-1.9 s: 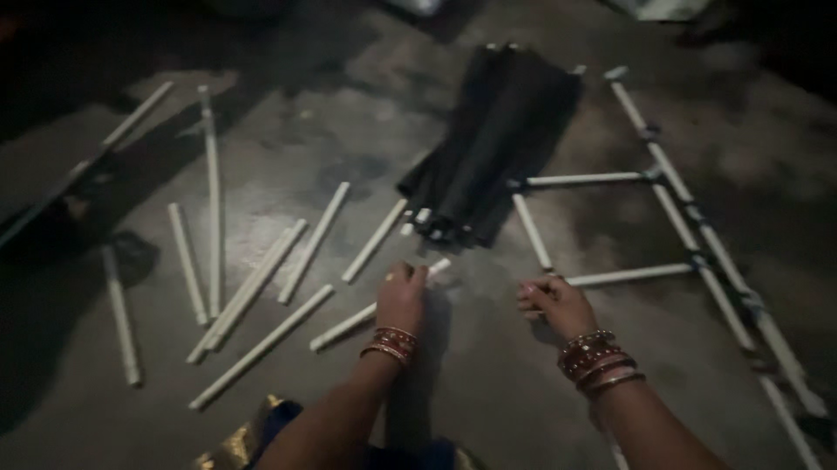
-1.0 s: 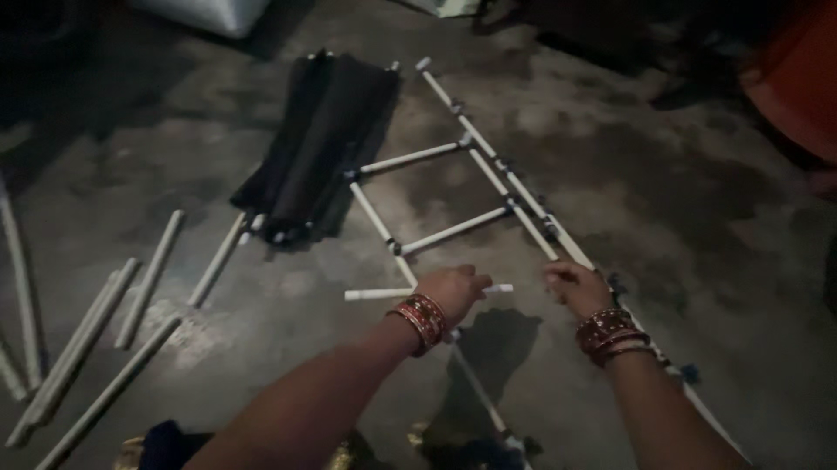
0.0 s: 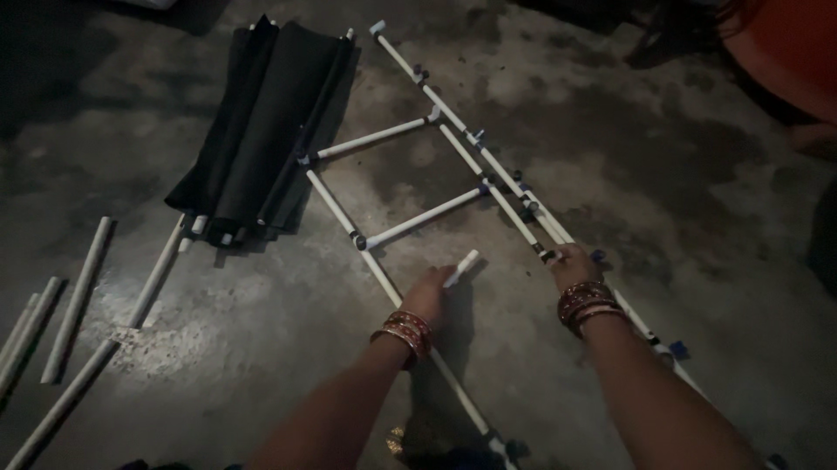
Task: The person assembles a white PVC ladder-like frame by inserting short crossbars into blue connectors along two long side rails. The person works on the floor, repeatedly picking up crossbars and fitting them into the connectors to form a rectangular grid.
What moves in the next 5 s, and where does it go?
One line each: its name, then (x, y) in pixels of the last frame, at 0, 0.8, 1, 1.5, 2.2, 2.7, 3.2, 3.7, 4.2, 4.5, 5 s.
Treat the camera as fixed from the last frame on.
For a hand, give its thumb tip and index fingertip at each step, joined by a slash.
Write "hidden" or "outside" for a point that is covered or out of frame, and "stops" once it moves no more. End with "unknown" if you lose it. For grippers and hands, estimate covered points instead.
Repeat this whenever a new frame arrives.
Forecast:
short white PVC crossbar: (429, 298) (432, 299) (435, 299) (439, 294) (490, 304) (492, 301) (498, 309) (472, 314) (475, 317) (473, 316) (481, 310)
left hand: (442, 293)/(455, 267) (441, 289)/(456, 267) (437, 293)/(456, 268) (459, 284)/(475, 271) (499, 291)/(511, 280) (508, 288)/(518, 278) (407, 305)/(395, 291) (425, 324)/(418, 319) (424, 343)/(426, 329) (423, 339)/(427, 328) (438, 330)/(428, 313)
right hand: (552, 259)/(558, 254) (545, 270)/(569, 251) (538, 274)/(565, 263) (552, 278)/(564, 259) (547, 278)/(556, 266) (546, 281)/(555, 271) (521, 277)/(515, 263) (451, 327)/(453, 318) (460, 334)/(462, 321) (453, 331)/(458, 319) (468, 326)/(469, 317)

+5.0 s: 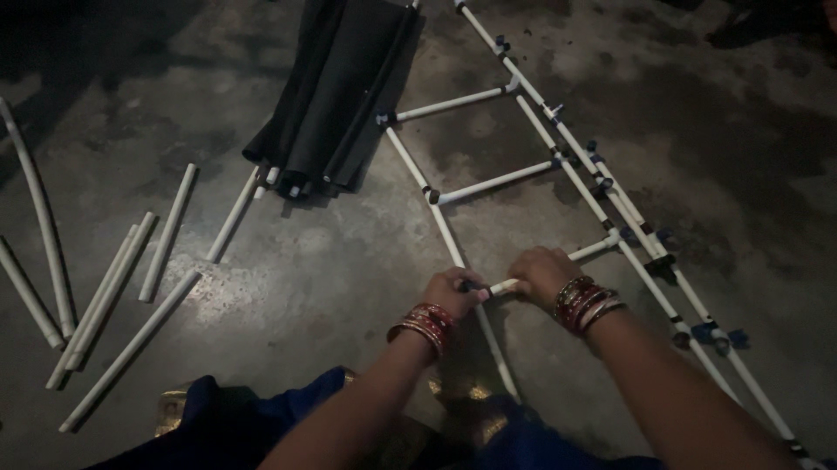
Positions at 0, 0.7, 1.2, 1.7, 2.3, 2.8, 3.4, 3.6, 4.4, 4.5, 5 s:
short white PVC crossbar: (549, 268) (548, 257) (517, 231) stops
white PVC ladder frame: (497, 181) (504, 173) (504, 168) (495, 139) (498, 175) (498, 175) (503, 177) (499, 177) (501, 176) (499, 175) (500, 170)
white rail segment with blue connectors: hidden hidden hidden hidden hidden (563, 452) (543, 390) (543, 386) (529, 390) (527, 390) (528, 381)
left hand: (484, 296)/(475, 279) (486, 271)/(473, 253) (476, 293)/(459, 270) (462, 262)/(458, 254) (542, 395)/(547, 368) (547, 415)/(544, 405) (486, 299)/(476, 285) (493, 294)/(484, 285) (491, 286)/(482, 280) (489, 287)/(483, 281) (478, 291)/(488, 286)
right hand: (516, 293)/(518, 286) (503, 275)/(511, 262) (654, 312)/(668, 323) (625, 285)/(647, 278) (569, 390)/(582, 384) (555, 416)/(557, 407) (531, 376)/(533, 373) (530, 372)/(530, 372) (516, 364)/(514, 361) (514, 362)/(511, 361) (520, 357)/(511, 347)

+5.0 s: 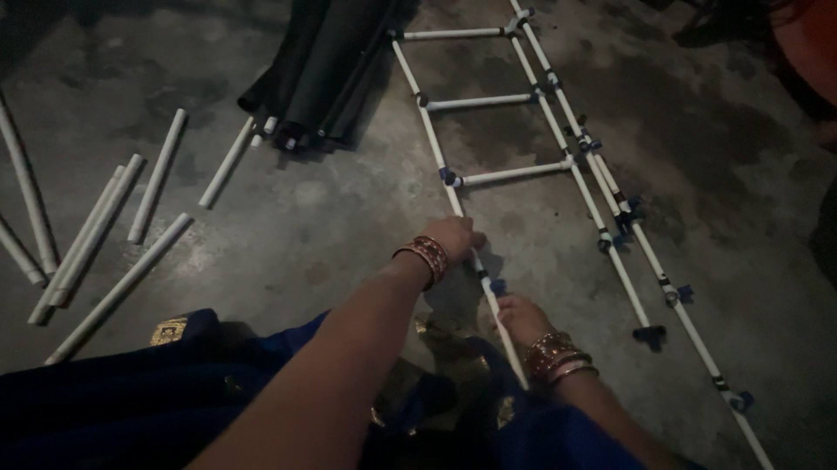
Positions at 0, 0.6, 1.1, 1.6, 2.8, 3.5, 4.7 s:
short white PVC crossbar: (228, 163) (228, 163) (228, 163) (228, 163) (240, 167) (412, 102) (542, 238)
white PVC ladder frame: (497, 136) (500, 134) (503, 136) (508, 132) (519, 150) (519, 150) (491, 150)
white rail segment with blue connectors: (506, 338) (522, 324) (520, 321) (517, 322) stops
left hand: (469, 250)/(478, 246) (485, 252)/(482, 240) (480, 237)/(490, 241) (464, 242)/(469, 225) (206, 200)/(210, 198) (357, 146)/(365, 128) (481, 259)/(503, 230)
right hand: (502, 313)/(493, 306) (503, 302)/(506, 295) (501, 290)/(505, 293) (497, 292)/(507, 292) (525, 267)/(546, 258) (605, 242)/(610, 245) (596, 253)/(614, 235)

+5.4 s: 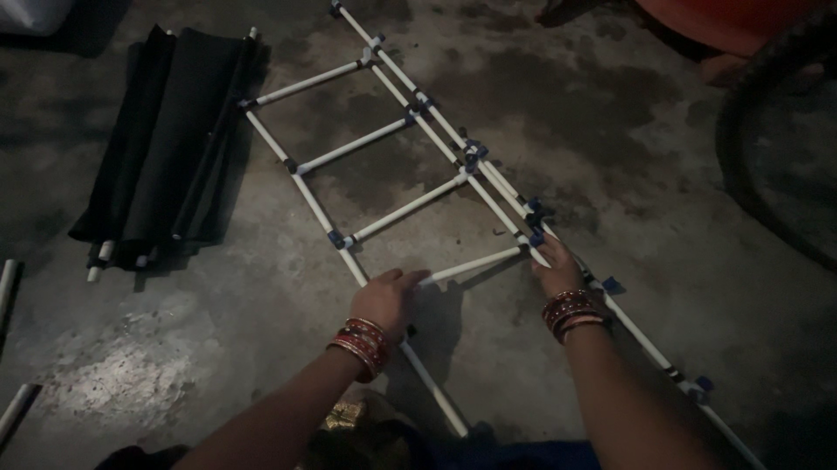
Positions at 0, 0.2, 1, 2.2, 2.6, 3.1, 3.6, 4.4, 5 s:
short white PVC crossbar: (458, 272) (455, 272) (455, 276) (462, 280) (472, 285) (463, 280) (454, 268) (460, 274) (468, 279)
left hand: (410, 290)/(421, 273) (412, 286)/(424, 274) (422, 294)/(429, 281) (440, 301)/(460, 275) (457, 312)/(468, 283) (457, 299)/(472, 270) (452, 294)/(464, 263) (456, 281)/(466, 270) (413, 310)/(411, 299)
right hand: (532, 266)/(542, 233) (534, 269)/(542, 234) (530, 268)/(542, 233) (532, 269)/(540, 229) (532, 270)/(541, 230) (529, 270)/(540, 229) (529, 273)/(539, 233) (536, 275)/(540, 233) (436, 307)/(431, 297)

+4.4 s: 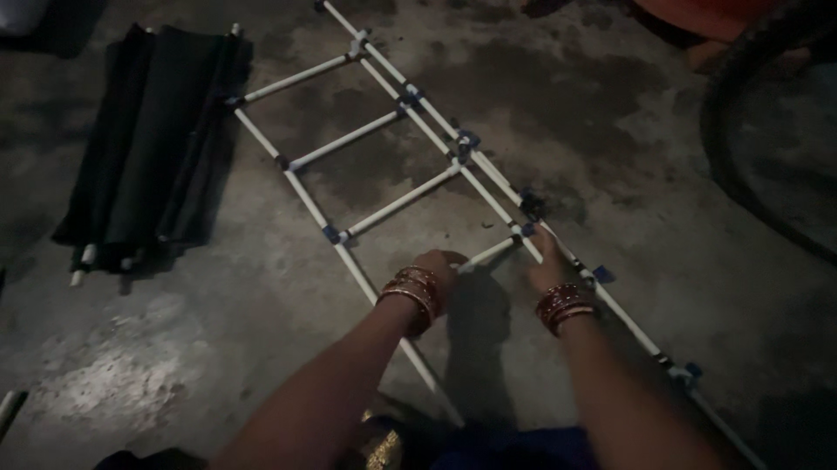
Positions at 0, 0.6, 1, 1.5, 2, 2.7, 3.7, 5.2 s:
short white PVC crossbar: (455, 272) (466, 275) (468, 279) (466, 279) (470, 278) (454, 254) stops
short white PVC crossbar: (8, 413) (8, 413) (8, 413) (8, 413) (8, 413) (8, 413) (8, 413) (470, 345)
left hand: (452, 278)/(462, 267) (410, 308)/(408, 297) (414, 329)/(413, 317) (418, 320)/(412, 312) (426, 319)/(418, 304) (407, 316)/(399, 296) (292, 287)/(297, 261) (491, 338)/(508, 304)
right hand: (533, 271)/(536, 228) (433, 304)/(428, 295) (439, 310)/(439, 300) (436, 311)/(438, 300) (444, 295)/(441, 282) (505, 233)/(534, 212) (428, 289)/(435, 264) (620, 278)/(624, 283)

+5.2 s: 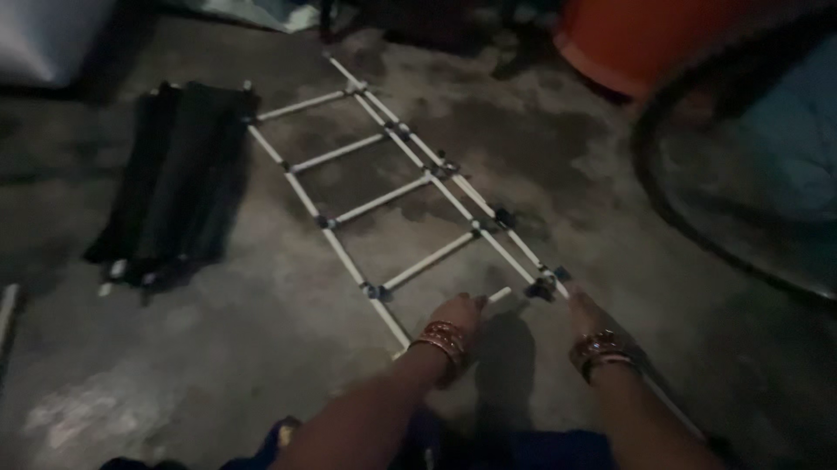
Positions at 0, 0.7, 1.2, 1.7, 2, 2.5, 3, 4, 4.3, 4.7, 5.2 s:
short white PVC crossbar: (452, 322) (493, 332) (490, 324) (498, 328) (489, 323) (481, 323) (478, 321) (482, 321) stops
white PVC ladder frame: (379, 196) (393, 199) (399, 196) (397, 197) (394, 195) (390, 195) (387, 191) (395, 193) (387, 195) stops
left hand: (468, 328)/(482, 300) (494, 325)/(505, 313) (501, 299)/(491, 311) (502, 325)/(509, 308) (496, 319)/(502, 303) (493, 316)/(505, 308) (486, 310)/(497, 313) (417, 334)/(395, 330) (433, 349)/(424, 340) (435, 352)/(422, 346) (433, 349)/(429, 342)
right hand: (573, 285)/(578, 292) (552, 278)/(541, 278) (552, 275)/(544, 284) (545, 273)/(537, 278) (549, 274)/(539, 280) (543, 275)/(532, 274) (538, 296)/(534, 279) (444, 339)/(441, 328) (449, 351)/(447, 339) stops

